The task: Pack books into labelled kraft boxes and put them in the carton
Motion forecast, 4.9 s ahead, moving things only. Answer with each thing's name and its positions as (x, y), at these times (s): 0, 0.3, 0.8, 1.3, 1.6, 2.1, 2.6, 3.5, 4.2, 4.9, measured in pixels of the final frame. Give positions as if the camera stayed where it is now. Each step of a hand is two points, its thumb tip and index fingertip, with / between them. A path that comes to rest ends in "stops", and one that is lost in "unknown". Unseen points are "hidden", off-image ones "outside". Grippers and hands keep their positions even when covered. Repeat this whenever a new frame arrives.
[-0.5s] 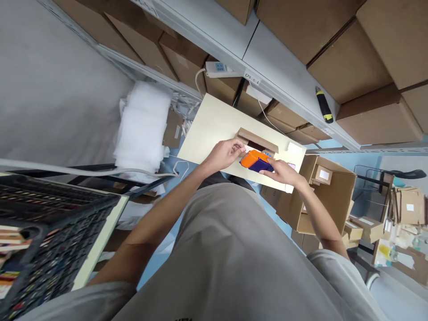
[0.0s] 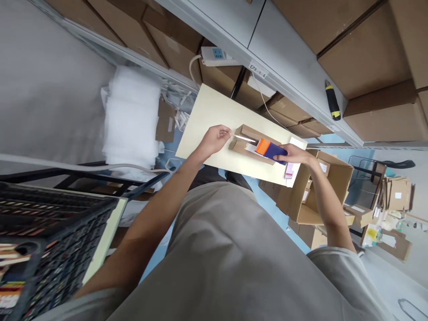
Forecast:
orange and blue tape dispenser: (270, 151) (264, 146) (262, 145) (262, 146) (262, 146) (273, 155) (297, 166) (293, 151) (298, 70) (304, 70)
left hand: (233, 134)/(232, 134) (231, 133)/(230, 135) (240, 136)/(234, 138) (236, 136)/(239, 138) (241, 137)/(239, 138) (242, 140)/(239, 139) (240, 139)/(236, 139) (233, 139)/(229, 138) (309, 110)/(301, 114) unknown
right hand: (271, 159)/(277, 159) (262, 150)/(272, 153) (258, 148)/(270, 152) (258, 150)/(266, 153) (257, 150)/(263, 151) (267, 160)/(274, 160) (292, 169)/(298, 171) (292, 153)/(294, 156) (301, 85)/(301, 72) (263, 151)/(273, 149)

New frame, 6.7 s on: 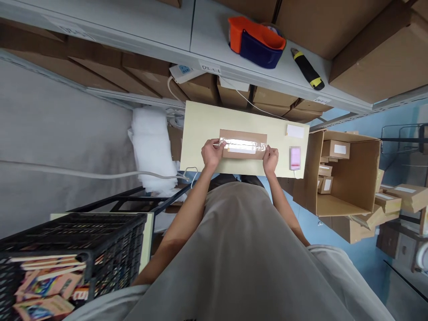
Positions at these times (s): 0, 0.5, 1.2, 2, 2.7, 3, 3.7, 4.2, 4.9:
orange and blue tape dispenser: (257, 43) (257, 43) (257, 43) (257, 43) (258, 45) (256, 45) (268, 150) (269, 160) (272, 169)
left hand: (224, 142)/(220, 141) (231, 145)/(222, 140) (219, 138)/(220, 135) (221, 159)/(221, 148) (226, 108)/(230, 104) (224, 114)/(226, 112) (260, 162)/(261, 158) (267, 174)/(266, 168) (262, 176)/(260, 169)
right hand: (269, 146)/(268, 145) (254, 142)/(268, 139) (264, 143)/(264, 141) (255, 162)/(257, 156) (262, 76)/(272, 58) (251, 50)/(262, 40) (267, 160)/(261, 152) (267, 171)/(264, 167) (274, 175)/(273, 169)

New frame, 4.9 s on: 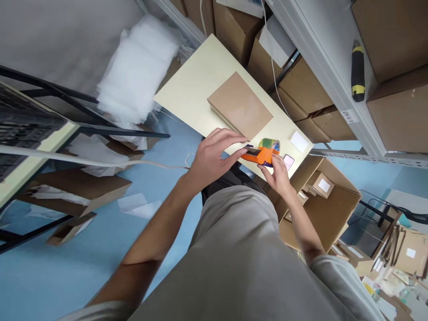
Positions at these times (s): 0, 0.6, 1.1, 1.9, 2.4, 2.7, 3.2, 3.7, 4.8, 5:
orange and blue tape dispenser: (261, 154) (260, 157) (260, 160) (263, 168) (260, 154) (261, 152) (257, 151) (260, 154) (276, 141) (267, 145)
flat kraft box: (239, 107) (239, 107) (239, 107) (239, 107) (239, 107) (239, 107) (239, 107) hidden (253, 106) (249, 105)
left hand: (248, 150)/(250, 143) (243, 154)/(252, 149) (246, 153)/(245, 151) (232, 148)/(230, 151) (235, 132)/(233, 137) (235, 129)/(235, 134) (229, 125)/(222, 121) unknown
right hand: (258, 166)/(260, 161) (260, 170)/(260, 162) (259, 171)/(259, 167) (260, 175)/(265, 175) (258, 160)/(262, 156) (259, 159)/(263, 155) (255, 157)/(259, 154) (253, 159)/(255, 157) (275, 148)/(277, 145) (268, 152)/(270, 148)

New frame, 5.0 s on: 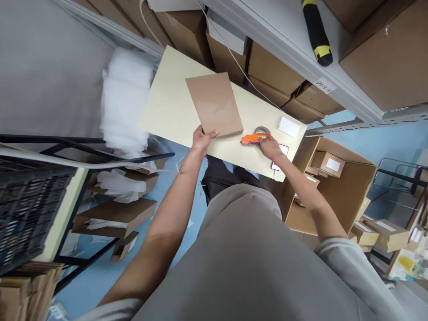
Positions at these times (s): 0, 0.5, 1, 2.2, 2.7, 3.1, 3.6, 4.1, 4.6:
orange and blue tape dispenser: (256, 138) (248, 150) (261, 155) (249, 155) (234, 159) (270, 152) (254, 146) (245, 159) (264, 145)
flat kraft box: (215, 105) (209, 106) (212, 106) (217, 124) (207, 122) (206, 119) (203, 116) (215, 119) (216, 121)
left hand: (220, 131)/(212, 125) (238, 120)/(214, 105) (235, 131)/(216, 107) (254, 124)/(236, 106) (238, 137)/(232, 113) (233, 138)/(230, 115) (238, 127)/(234, 113) (239, 145)/(241, 139) (240, 149)/(240, 143)
right hand: (258, 145)/(260, 141) (250, 158)/(250, 153) (261, 163)/(264, 158) (245, 163)/(246, 159) (232, 168)/(235, 164) (272, 159)/(272, 157) (249, 154)/(255, 147) (243, 167)/(249, 159) (258, 153)/(265, 149)

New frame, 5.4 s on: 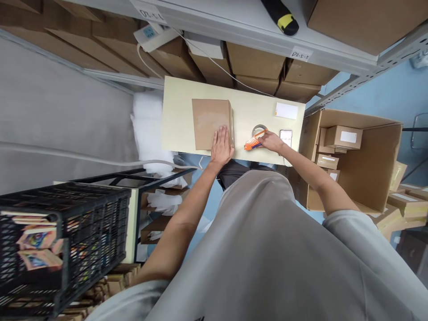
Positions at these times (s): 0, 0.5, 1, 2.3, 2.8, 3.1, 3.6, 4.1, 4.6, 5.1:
orange and blue tape dispenser: (256, 139) (252, 143) (247, 143) outside outside outside stops
flat kraft box: (213, 124) (212, 123) (211, 124) (199, 119) (210, 120) (210, 122) (213, 118) (220, 118) (233, 126) (232, 127)
left hand: (232, 146)/(229, 128) (233, 146)/(230, 129) (230, 145)/(230, 129) (198, 89)/(203, 90) (222, 140)/(228, 134) (225, 140)/(227, 135) (228, 124)/(229, 117) (223, 94)/(219, 91) (225, 123)/(214, 128) (213, 121)/(215, 123)
right hand: (257, 147)/(259, 139) (248, 147)/(255, 144) (242, 143)/(248, 144) (219, 2)/outside (232, 152)/(234, 150) (222, 145)/(225, 144) (233, 146)/(227, 148) (244, 137)/(240, 138) (251, 126)/(257, 127) (256, 126)/(258, 128)

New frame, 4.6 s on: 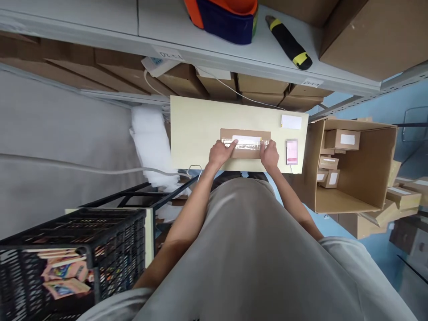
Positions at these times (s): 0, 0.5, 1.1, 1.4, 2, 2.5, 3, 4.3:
flat kraft box: (245, 144) (245, 145) (243, 133) (243, 136) (239, 132) stops
white label sheet: (292, 121) (292, 121) (292, 121) (292, 121) (292, 121) (292, 121) (292, 121) (308, 122)
left hand: (237, 141)/(226, 145) (226, 140)/(226, 141) (218, 145)/(221, 137) (219, 152)/(222, 143) (238, 133)/(240, 133) (275, 127)/(276, 126) (276, 128)/(277, 126) (293, 132)/(294, 122)
right hand: (262, 142)/(267, 141) (268, 143)/(267, 142) (264, 149)/(264, 149) (262, 154)/(261, 154) (285, 137)/(282, 136) (297, 127)/(296, 128) (295, 127)/(294, 129) (318, 117)/(314, 122)

